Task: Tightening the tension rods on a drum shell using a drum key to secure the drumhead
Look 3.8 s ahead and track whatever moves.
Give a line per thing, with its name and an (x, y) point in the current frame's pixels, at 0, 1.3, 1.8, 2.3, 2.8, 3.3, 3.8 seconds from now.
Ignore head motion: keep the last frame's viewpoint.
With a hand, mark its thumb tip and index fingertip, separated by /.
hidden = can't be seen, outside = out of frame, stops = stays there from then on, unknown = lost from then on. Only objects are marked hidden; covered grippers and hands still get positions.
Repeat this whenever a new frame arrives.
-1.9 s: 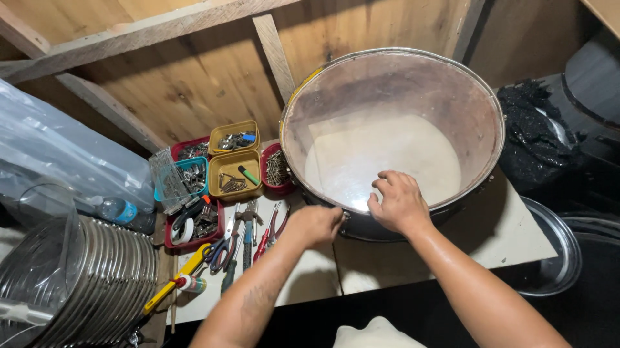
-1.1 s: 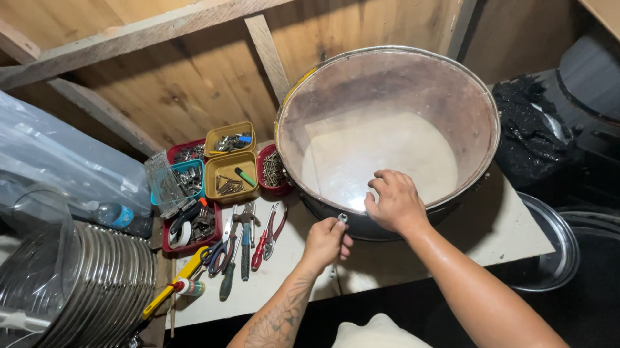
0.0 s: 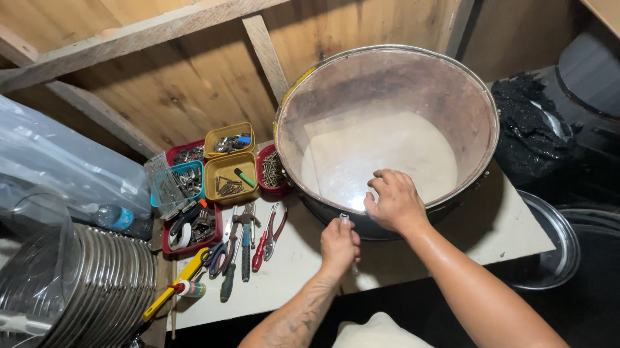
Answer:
silver socket wrench (drum key): (351, 246) (339, 223) (339, 246) (338, 223) (338, 232) (338, 218) (348, 246)
left hand: (346, 221)/(356, 228) (343, 224)/(346, 224) (343, 226)/(350, 229) (341, 220)/(344, 226) (342, 227)/(346, 228) (339, 223)/(333, 225) (347, 226)/(353, 227)

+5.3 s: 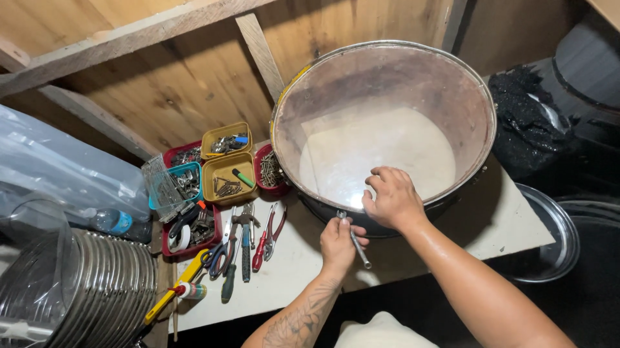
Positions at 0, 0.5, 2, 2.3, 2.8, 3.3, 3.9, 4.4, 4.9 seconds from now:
silver socket wrench (drum key): (356, 242) (367, 234) (346, 244) (336, 222) (331, 227) (351, 243) (338, 220) (335, 228) (357, 244)
left hand: (342, 220)/(350, 221) (350, 218)/(358, 220) (345, 226)/(352, 228) (338, 222)/(340, 225) (334, 231)/(339, 229) (347, 225)/(354, 226) (338, 221)/(342, 220) (339, 224)/(343, 226) (348, 225)/(356, 228)

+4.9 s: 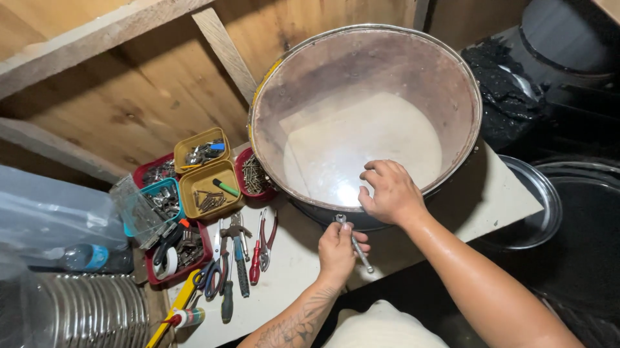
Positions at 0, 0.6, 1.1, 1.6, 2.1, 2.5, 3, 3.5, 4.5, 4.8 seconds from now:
silver socket wrench (drum key): (356, 245) (338, 225) (335, 219) (350, 243) (355, 247) (347, 246) (355, 248) (336, 223) stops
left hand: (345, 226)/(352, 227) (341, 222)/(347, 234) (337, 219)/(335, 234) (340, 227)/(346, 231) (342, 228)/(348, 231) (341, 223)/(349, 227) (344, 225)/(353, 228) (338, 223)/(340, 226) (341, 221)/(348, 226) (338, 223)/(337, 227)
right hand: (364, 189)/(364, 179) (364, 189)/(365, 177) (377, 186)/(367, 174) (375, 190)/(367, 183) (369, 193)/(362, 185) (371, 193)/(362, 184) (367, 190)/(363, 184) (371, 191)/(367, 185) stops

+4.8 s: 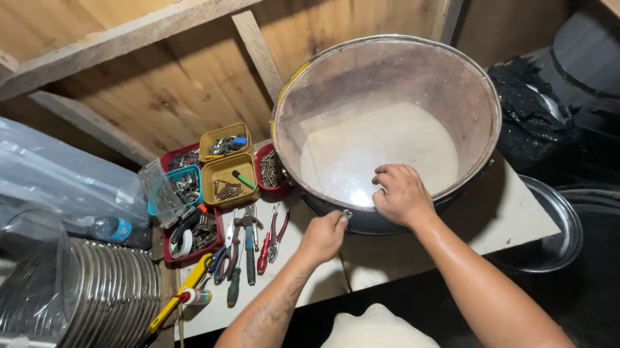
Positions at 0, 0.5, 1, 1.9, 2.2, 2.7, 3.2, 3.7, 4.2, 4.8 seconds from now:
silver socket wrench (drum key): (344, 219) (363, 242) (343, 216) (344, 222) (342, 219) (364, 241) (344, 220) (363, 240) (339, 225) (361, 244)
left hand: (345, 219)/(345, 224) (352, 220)/(359, 221) (345, 216)/(341, 224) (347, 217)/(351, 224) (344, 218)/(347, 219) (354, 220)/(360, 222) (346, 218)/(346, 222) (354, 220)/(360, 222) (345, 218)/(346, 223) (353, 223)/(361, 225)

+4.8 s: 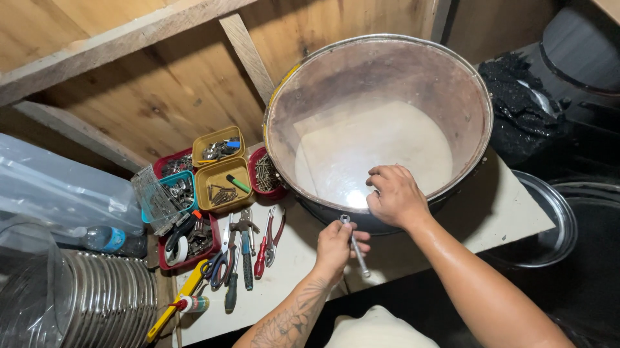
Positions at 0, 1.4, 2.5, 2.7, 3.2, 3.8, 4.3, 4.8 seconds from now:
silver socket wrench (drum key): (356, 246) (338, 234) (338, 222) (339, 246) (358, 244) (335, 245) (350, 247) (344, 235)
left hand: (348, 226)/(356, 227) (341, 227)/(348, 229) (340, 219)/(339, 227) (340, 227)/(347, 228) (349, 222)/(357, 224) (341, 227)/(346, 226) (345, 226)/(350, 226) (344, 222)/(353, 228)

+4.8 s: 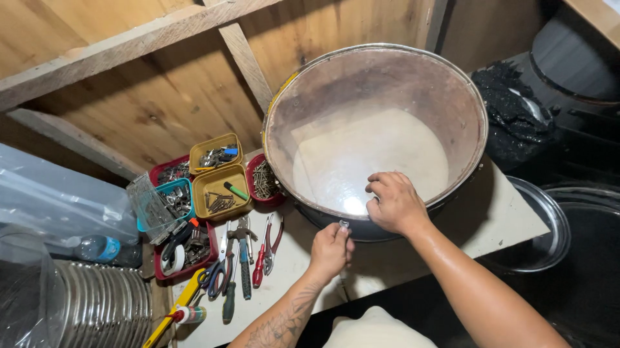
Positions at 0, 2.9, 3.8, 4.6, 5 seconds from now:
silver socket wrench (drum key): (344, 242) (278, 345) (309, 261) (354, 242) (334, 252)
large drum with clear head: (375, 138) (377, 151) (384, 147) (389, 145) (389, 145)
left hand: (344, 229)/(354, 235) (282, 339)/(279, 343) (310, 263)/(316, 272) (338, 226)/(341, 228) (332, 228)/(338, 228)
right hand: (375, 201)/(371, 194) (349, 243)/(354, 220) (405, 221)/(412, 224) (373, 205)/(377, 195) (374, 206)/(377, 196)

